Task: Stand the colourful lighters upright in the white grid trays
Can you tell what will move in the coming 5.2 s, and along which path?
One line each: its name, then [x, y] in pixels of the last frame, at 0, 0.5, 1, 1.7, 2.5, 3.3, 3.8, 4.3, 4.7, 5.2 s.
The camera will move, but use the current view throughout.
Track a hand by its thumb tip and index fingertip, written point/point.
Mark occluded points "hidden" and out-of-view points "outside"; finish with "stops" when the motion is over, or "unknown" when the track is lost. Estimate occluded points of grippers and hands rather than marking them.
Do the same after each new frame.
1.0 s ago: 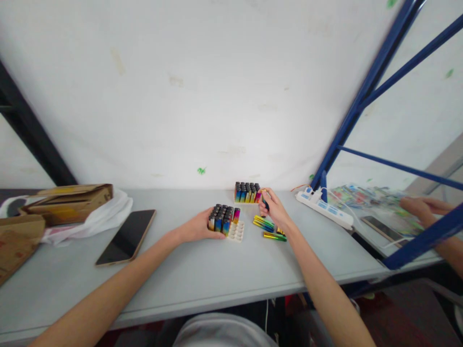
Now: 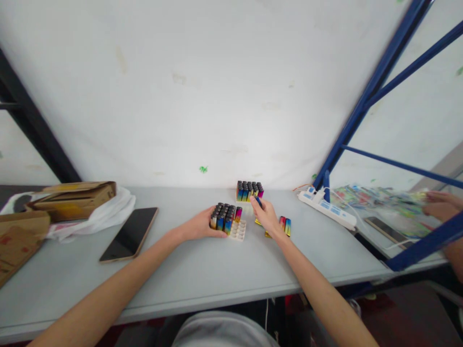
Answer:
blue and yellow lighter: [259, 202] [256, 205] [255, 206] [243, 213] [239, 215] [239, 215] [239, 215] [239, 215] [239, 215] hidden
blue and yellow lighter: [288, 227] [288, 227] [288, 227] [288, 227] [288, 226] [269, 197] [262, 209] [261, 209] [256, 207] [242, 216]
right hand: [250, 198]/[256, 211] [248, 201]/[254, 215] [247, 203]/[249, 210] [237, 215]/[243, 222] [287, 213]/[289, 214] [265, 191]/[260, 196] [256, 205]/[261, 216] [254, 205]/[259, 217] [249, 206]/[250, 213] [239, 218]/[247, 228]

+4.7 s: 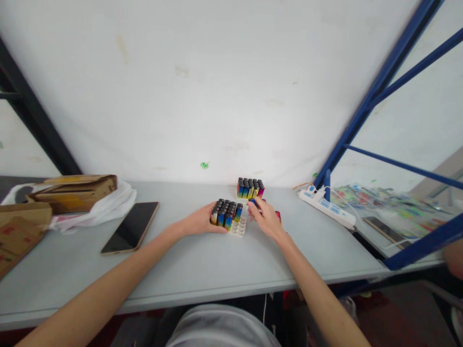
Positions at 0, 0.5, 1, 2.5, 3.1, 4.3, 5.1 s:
blue and yellow lighter: [256, 204] [242, 212] [238, 213] [238, 216] [238, 216] [238, 216] hidden
green and gold lighter: [282, 232] [282, 232] [282, 232] [277, 232] [277, 217] [254, 209] [242, 216]
right hand: [249, 203]/[250, 210] [239, 214]/[247, 225] [235, 219]/[241, 224] [278, 226]/[280, 227] [277, 212]/[274, 211] [253, 198]/[255, 214] [242, 210]/[244, 209]

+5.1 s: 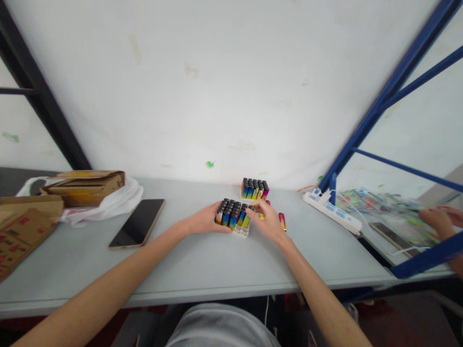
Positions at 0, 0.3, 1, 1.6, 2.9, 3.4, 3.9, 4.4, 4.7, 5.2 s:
red and yellow lighter: [282, 222] [282, 222] [282, 222] [285, 222] [265, 206] [262, 209] [263, 208] [247, 223] [240, 225] [238, 224]
right hand: [248, 210]/[249, 210] [241, 217]/[248, 220] [246, 216]/[256, 223] [277, 214]/[280, 210] [256, 204]/[260, 215] [253, 205]/[259, 219] [255, 203]/[253, 210] [242, 222]/[246, 228] [238, 223]/[244, 223] [249, 217]/[257, 228]

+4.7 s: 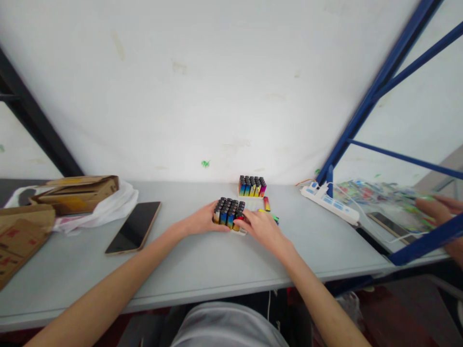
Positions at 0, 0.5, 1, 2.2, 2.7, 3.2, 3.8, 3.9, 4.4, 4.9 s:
blue and yellow lighter: hidden hidden [268, 221] [256, 203] [256, 204] [255, 200] [248, 207] [247, 208] stops
left hand: [230, 231]/[230, 206] [229, 231]/[229, 206] [230, 231]/[230, 207] [226, 232]/[224, 209] stops
right hand: [237, 222]/[243, 221] [247, 215]/[256, 225] [270, 224]/[272, 222] [247, 198]/[252, 211] [247, 200]/[251, 212] [247, 199]/[245, 205] [245, 205]/[251, 213] [244, 207]/[251, 214] [244, 214]/[248, 216] [269, 215]/[273, 213]

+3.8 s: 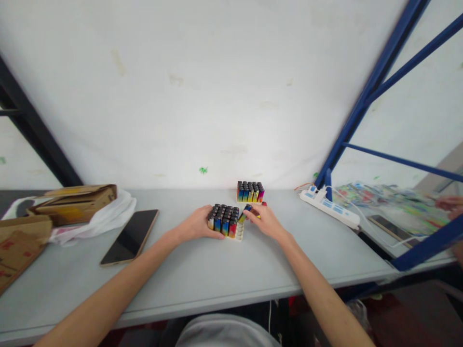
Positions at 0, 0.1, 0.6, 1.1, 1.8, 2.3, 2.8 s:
yellow and green lighter: hidden hidden hidden [266, 220] [266, 206] [268, 203] [272, 206]
right hand: [243, 211]/[249, 218] [242, 212]/[248, 219] [242, 219]/[246, 221] [268, 220]/[271, 218] [266, 197]/[268, 205] [259, 198]/[259, 207] [263, 202]/[267, 215]

